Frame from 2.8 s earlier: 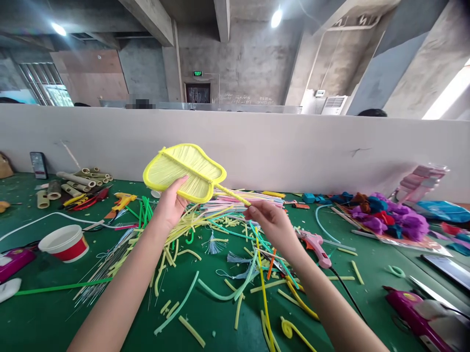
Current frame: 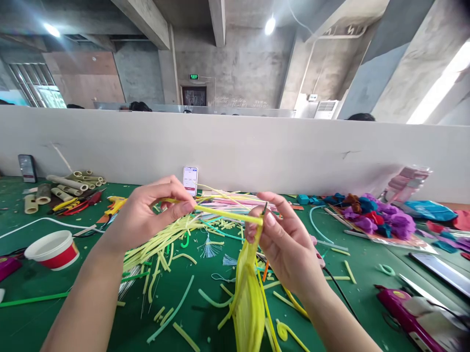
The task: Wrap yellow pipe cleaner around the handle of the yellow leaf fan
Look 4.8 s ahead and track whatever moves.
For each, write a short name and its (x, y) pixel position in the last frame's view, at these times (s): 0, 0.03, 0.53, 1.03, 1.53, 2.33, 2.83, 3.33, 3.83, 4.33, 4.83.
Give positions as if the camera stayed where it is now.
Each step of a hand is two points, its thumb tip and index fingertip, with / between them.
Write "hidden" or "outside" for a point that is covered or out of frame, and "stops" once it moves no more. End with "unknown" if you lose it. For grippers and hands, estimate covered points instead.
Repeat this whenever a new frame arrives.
yellow leaf fan: (248, 298) (248, 298) (248, 304) (259, 288) (255, 271) (234, 268) (234, 279) (234, 286) (234, 277) (235, 276) (229, 273)
long yellow pipe cleaner: (209, 210) (209, 209) (142, 220) (234, 79) (349, 84) (362, 204) (359, 203) (358, 192) (354, 160) (357, 151) (362, 231)
left hand: (192, 204)/(193, 211) (191, 204)/(192, 208) (176, 233)/(190, 226) (236, 240)/(243, 232) (251, 205)/(255, 204) (256, 217)/(256, 215) (259, 217)/(259, 215) (265, 214)/(263, 216) (264, 209)/(263, 211) (264, 207)/(264, 214) (253, 207)/(251, 207)
right hand: (266, 214)/(263, 198) (265, 215)/(265, 196) (243, 246)/(235, 222) (248, 207)/(243, 213) (256, 217)/(252, 221) (268, 203)/(268, 206) (269, 208)/(267, 208) (273, 205)/(271, 208) (262, 204)/(266, 208) (259, 204)/(265, 211) (259, 207)/(257, 206)

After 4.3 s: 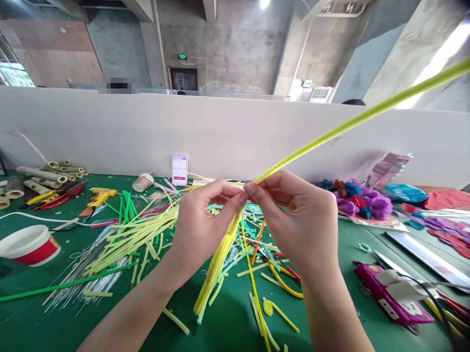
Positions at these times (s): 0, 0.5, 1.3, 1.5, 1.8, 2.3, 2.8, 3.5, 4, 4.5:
yellow leaf fan: (217, 264) (210, 261) (206, 255) (208, 257) (210, 259) (217, 262) (224, 273) (239, 278) stops
long yellow pipe cleaner: (349, 124) (347, 212) (312, 199) (348, 159) (350, 157) (361, 171) (362, 143) (348, 111) (344, 98) (326, 94)
left hand: (249, 192)/(249, 199) (237, 192)/(236, 193) (225, 189)/(224, 189) (232, 194)/(232, 191) (242, 199)/(243, 196) (256, 204)/(253, 198) (257, 207)/(253, 199) (259, 210)/(248, 198) stops
right hand: (244, 189)/(250, 196) (243, 192)/(241, 191) (232, 188)/(234, 189) (237, 187)/(238, 186) (244, 190)/(243, 192) (258, 187)/(260, 194) (256, 184)/(258, 195) (247, 187)/(255, 195) (253, 180)/(263, 187) (251, 186)/(260, 195)

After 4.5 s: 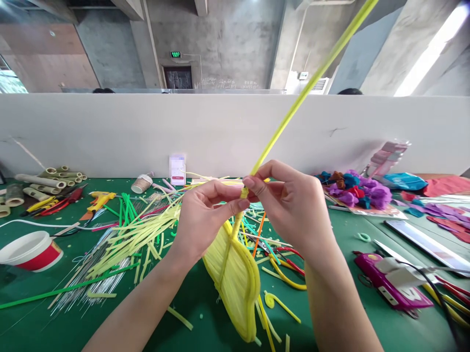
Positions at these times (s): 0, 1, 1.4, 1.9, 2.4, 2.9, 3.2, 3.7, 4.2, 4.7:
yellow leaf fan: (235, 274) (228, 269) (232, 271) (235, 270) (231, 272) (231, 272) (230, 273) (199, 276) stops
long yellow pipe cleaner: (312, 84) (351, 121) (349, 138) (344, 98) (345, 124) (342, 106) (344, 118) (341, 194) (344, 196) (339, 214)
left hand: (253, 206)/(241, 193) (247, 201)/(236, 190) (246, 204)/(236, 190) (247, 206)/(238, 193) (245, 196)/(239, 191) (247, 195)/(239, 191) (242, 196)/(238, 191) (227, 191)/(227, 191) (229, 203)/(227, 195) (236, 204)/(231, 199)
right hand: (244, 181)/(253, 190) (241, 179)/(254, 184) (241, 180)/(250, 187) (240, 179)/(252, 188) (238, 180)/(244, 187) (238, 181)/(246, 190) (235, 188)/(240, 193) (229, 196)/(227, 192) (233, 197)/(231, 194) (237, 196)/(235, 197)

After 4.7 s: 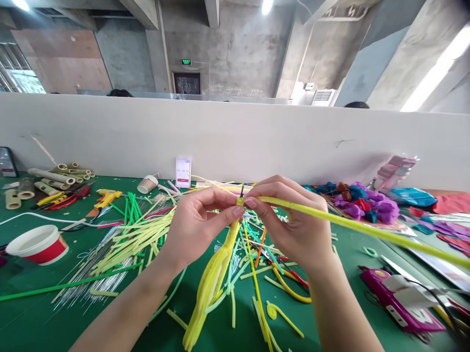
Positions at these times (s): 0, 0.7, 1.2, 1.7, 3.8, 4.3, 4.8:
yellow leaf fan: (213, 279) (213, 278) (215, 279) (208, 281) (301, 298) (212, 280) (219, 284)
long yellow pipe cleaner: (352, 226) (349, 211) (357, 195) (352, 226) (396, 208) (397, 239) hidden
left hand: (247, 210)/(242, 205) (245, 210)/(246, 206) (251, 206)/(254, 202) (237, 200)/(239, 200) (317, 337)/(315, 332) (243, 206)/(245, 223) (244, 211)/(254, 213)
right hand: (249, 202)/(247, 204) (250, 202)/(251, 205) (255, 199)/(254, 204) (241, 206)/(239, 205) (260, 193)/(262, 193) unknown

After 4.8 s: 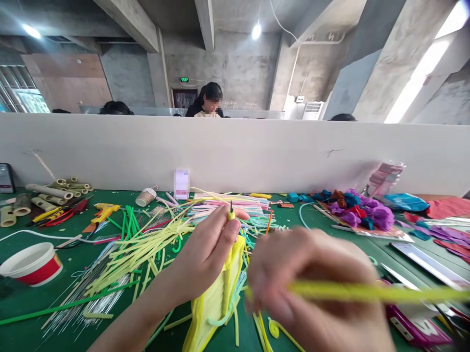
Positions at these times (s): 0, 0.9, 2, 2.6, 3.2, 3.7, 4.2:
yellow leaf fan: (217, 298) (214, 288) (210, 289) (208, 292) (211, 294) stops
long yellow pipe cleaner: (360, 292) (343, 210) (315, 274) (295, 270) (305, 276) (307, 271) (314, 272)
left hand: (238, 224)/(248, 225) (232, 208)/(234, 213) (224, 209)/(225, 212) (219, 216)/(220, 215) (227, 226)/(238, 218) (230, 229)/(238, 237) (229, 219)/(234, 231)
right hand: (256, 271)/(258, 276) (241, 209)/(244, 206) (218, 220)/(219, 213) (219, 231)/(222, 225) (227, 231)/(229, 226) (226, 237)/(235, 232) (223, 222)/(228, 218)

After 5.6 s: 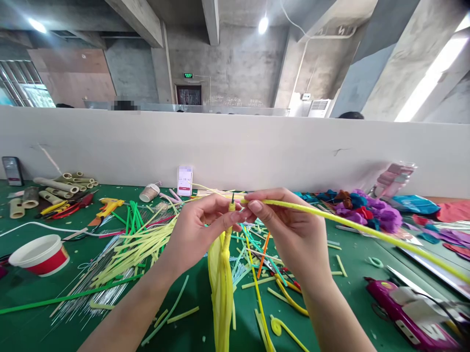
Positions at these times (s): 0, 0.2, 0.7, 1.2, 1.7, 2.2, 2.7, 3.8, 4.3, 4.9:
yellow leaf fan: (221, 279) (222, 279) (221, 280) (223, 286) (235, 289) (238, 291) (238, 291) (235, 286) (228, 280) (228, 281)
long yellow pipe cleaner: (352, 225) (352, 209) (350, 196) (346, 208) (352, 174) (354, 172) (351, 171) (328, 136) (352, 172) (351, 152)
left hand: (245, 213)/(246, 210) (247, 214)/(246, 210) (248, 215)/(244, 216) (249, 215)/(246, 218) (258, 212)/(259, 210) (257, 212)/(258, 212) (260, 216)/(260, 219) (255, 211)/(256, 212) (253, 211)/(245, 205) (254, 212)/(246, 218)
right hand: (251, 202)/(246, 201) (244, 204)/(242, 201) (241, 203)/(239, 199) (246, 204)/(240, 208) (257, 199)/(252, 203) (255, 199)/(255, 209) (257, 203)/(257, 212) (244, 200)/(252, 208) (246, 205)/(242, 202) (247, 204)/(245, 213)

